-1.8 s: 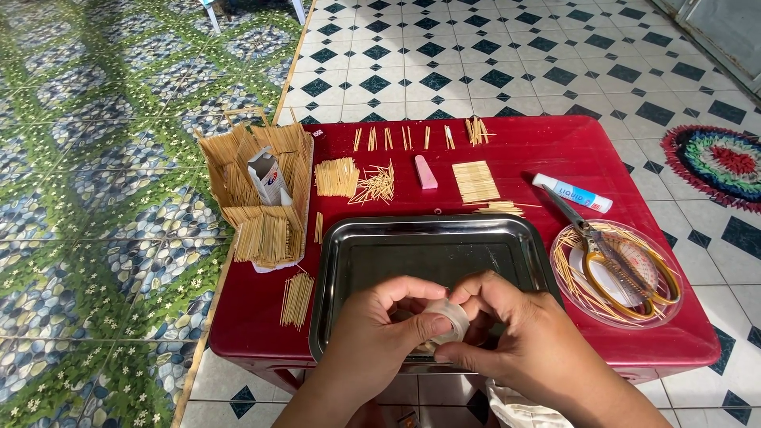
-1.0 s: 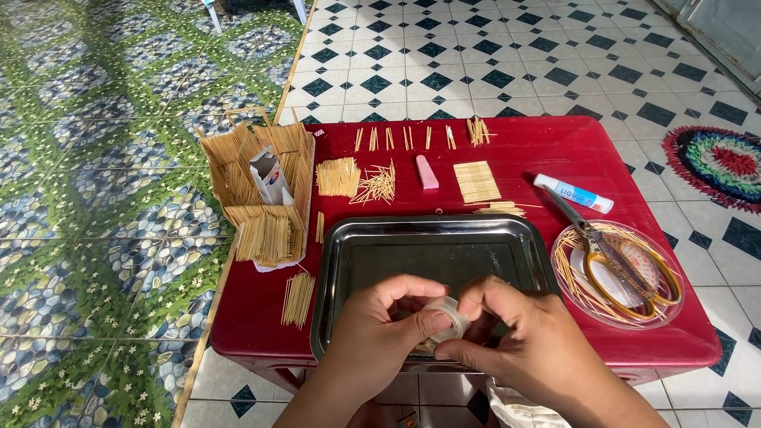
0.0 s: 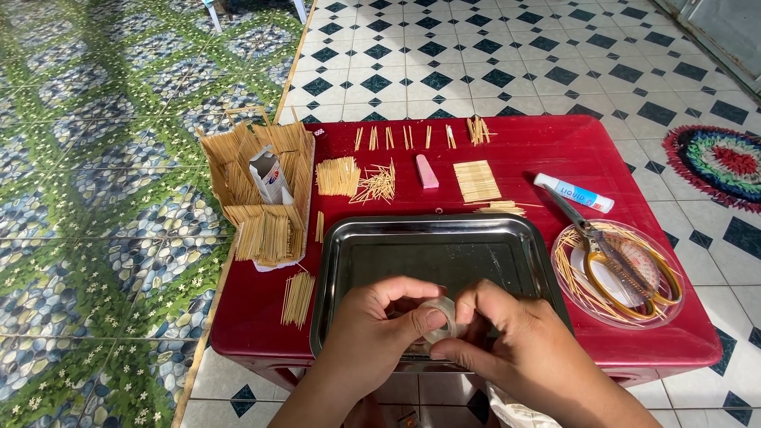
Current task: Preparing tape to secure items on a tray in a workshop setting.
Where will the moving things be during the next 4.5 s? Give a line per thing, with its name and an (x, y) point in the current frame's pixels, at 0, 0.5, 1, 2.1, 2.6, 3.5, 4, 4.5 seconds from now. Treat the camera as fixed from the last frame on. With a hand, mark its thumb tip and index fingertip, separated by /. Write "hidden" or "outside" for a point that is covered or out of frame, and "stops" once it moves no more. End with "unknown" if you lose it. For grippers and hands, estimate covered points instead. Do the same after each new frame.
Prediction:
left hand: (445, 311)/(446, 293) (447, 318)/(446, 298) (447, 316)/(447, 297) (445, 318)/(449, 299) (446, 314)/(447, 297) (445, 318)/(444, 303) (444, 319)/(446, 308) (443, 317)/(442, 303)
right hand: (435, 352)/(465, 332) (435, 363)/(460, 331) (435, 361)/(453, 320) (431, 361)/(460, 331) (435, 357)/(454, 319) (431, 358)/(445, 330) (430, 358)/(450, 338) (431, 356)/(447, 328)

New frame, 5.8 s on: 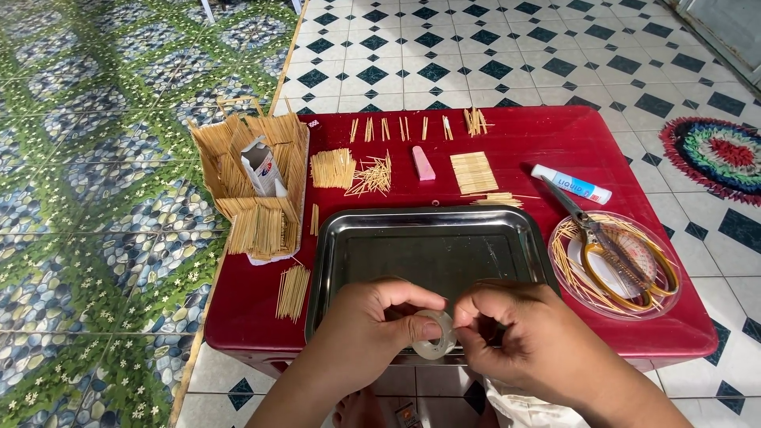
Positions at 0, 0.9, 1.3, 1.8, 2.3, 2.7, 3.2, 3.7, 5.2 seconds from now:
clear tape roll: (433, 334) (426, 333) (429, 337) (426, 341) (424, 335) (423, 320) (429, 316) (421, 307) (429, 311)
left hand: (440, 326)/(448, 306) (433, 323)/(441, 308) (437, 328)/(444, 311) (436, 333)/(443, 318) (431, 327)/(436, 307) (430, 310)/(429, 290) (434, 305)/(435, 284) (427, 299)/(431, 277) (434, 302)/(436, 282)
right hand: (462, 332)/(466, 338) (458, 329)/(453, 324) (458, 333)/(463, 342) (462, 342)/(461, 344) (452, 339)/(446, 329) (425, 353)/(441, 326) (426, 353)/(447, 306) (431, 339)/(459, 308) (429, 350)/(450, 305)

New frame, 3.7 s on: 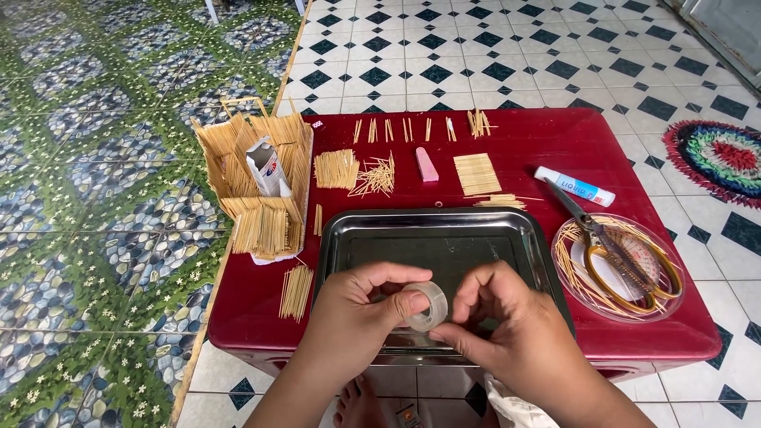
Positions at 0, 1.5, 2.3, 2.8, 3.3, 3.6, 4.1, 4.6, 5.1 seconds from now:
clear tape roll: (423, 306) (432, 309) (428, 317) (431, 335) stops
left hand: (430, 297)/(433, 275) (437, 300)/(439, 280) (434, 308)/(439, 289) (441, 326)/(447, 311) (440, 331)/(447, 314) (439, 328)/(445, 313) (437, 329)/(442, 311) (438, 326)/(445, 314) (436, 323)/(445, 310)
right hand: (433, 338)/(462, 306) (432, 348)/(453, 303) (453, 322)/(451, 313) (464, 331)/(466, 332) (462, 334)/(462, 331) (462, 334)/(465, 332) (455, 335)/(456, 335) (453, 331)/(462, 332) (458, 331)/(463, 332)

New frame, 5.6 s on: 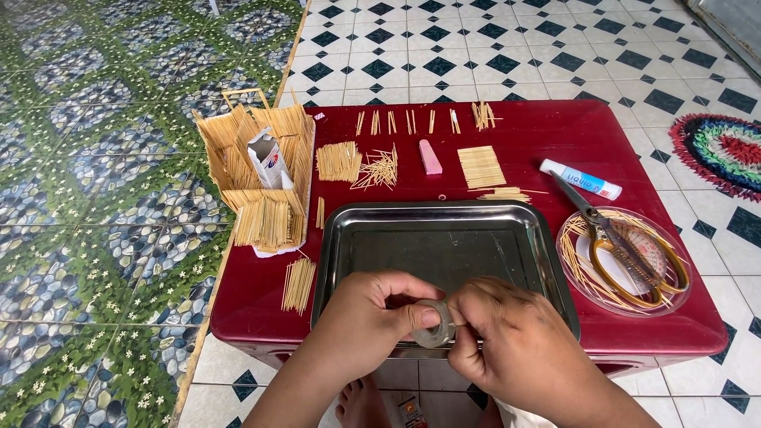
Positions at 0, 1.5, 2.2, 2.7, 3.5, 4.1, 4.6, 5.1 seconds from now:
clear tape roll: (430, 323) (441, 283) (489, 297) (482, 301) (471, 301) (475, 305) (460, 307) (456, 313)
left hand: (439, 312)/(447, 300) (445, 292)/(438, 271) (448, 289)/(445, 299) (460, 299)/(450, 316) (439, 290)/(444, 302) (430, 285)/(439, 298) (423, 275)/(428, 292) (427, 285)/(423, 300)
right hand: (464, 326)/(465, 326) (447, 308)/(455, 288) (496, 307)/(495, 296) (488, 311)/(487, 301) (481, 310)/(483, 302) (483, 314)/(484, 308) (463, 316)/(480, 311) (504, 321)/(495, 284)

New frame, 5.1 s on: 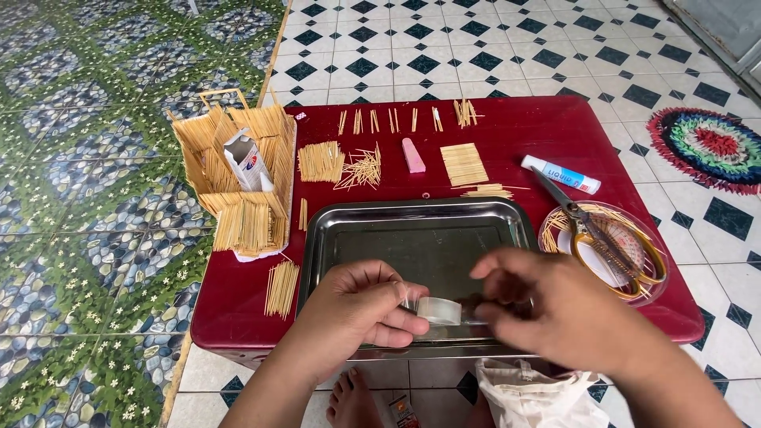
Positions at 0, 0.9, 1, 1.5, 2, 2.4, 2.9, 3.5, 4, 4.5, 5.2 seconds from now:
clear tape roll: (439, 311) (440, 303) (440, 302) (440, 299) (440, 301) (436, 297) (442, 292) (431, 265) (370, 203) (386, 212) (392, 215)
clear plastic protractor: (615, 243) (615, 227) (615, 218) (610, 185) (638, 169) (578, 172) stops
gold-handled scissors: (586, 228) (586, 228) (586, 228) (586, 228) (586, 228) (586, 228) (589, 224) (601, 199) (425, 332) (422, 344) (411, 343)
left hand: (409, 284)/(406, 300) (409, 279)/(411, 297) (409, 279)/(411, 297) (409, 279)/(409, 296) (410, 279)/(412, 297) (405, 276)/(410, 293) (406, 273)/(416, 283) (382, 259)/(391, 271) (316, 231)/(320, 241) (332, 235)/(339, 244) (335, 237)/(346, 246)
right hand: (487, 317)/(479, 281) (601, 252)/(622, 230) (616, 234)/(619, 235) (601, 205)/(606, 207) (632, 183)/(664, 171) (639, 209)/(639, 214) (593, 253)/(618, 252) (616, 229)/(612, 250) (428, 370)/(439, 376) (381, 368)/(385, 367) (400, 372)/(411, 374)

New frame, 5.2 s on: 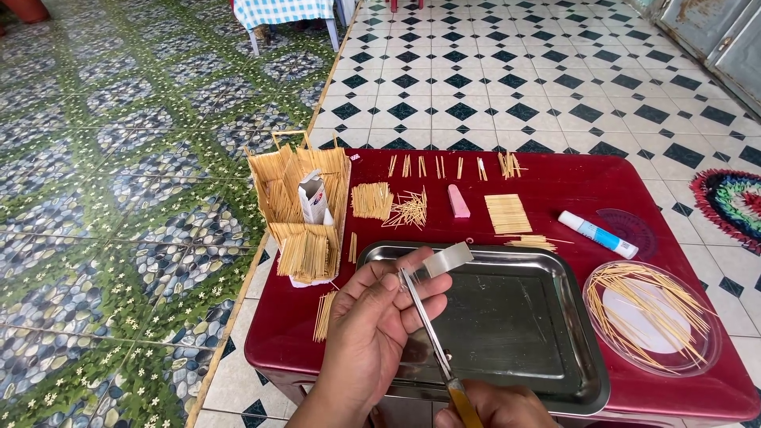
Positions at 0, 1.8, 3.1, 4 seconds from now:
clear tape roll: (448, 259) (444, 257) (470, 281) (532, 306)
gold-handled scissors: (454, 385) (476, 388) (646, 299) (659, 305)
left hand: (394, 274)/(403, 284) (385, 277)/(393, 284) (410, 289)/(416, 299) (467, 319)/(479, 329)
right hand: (436, 415)/(445, 419) (468, 427)/outside (655, 309)/(687, 309) (529, 321)/(510, 307)

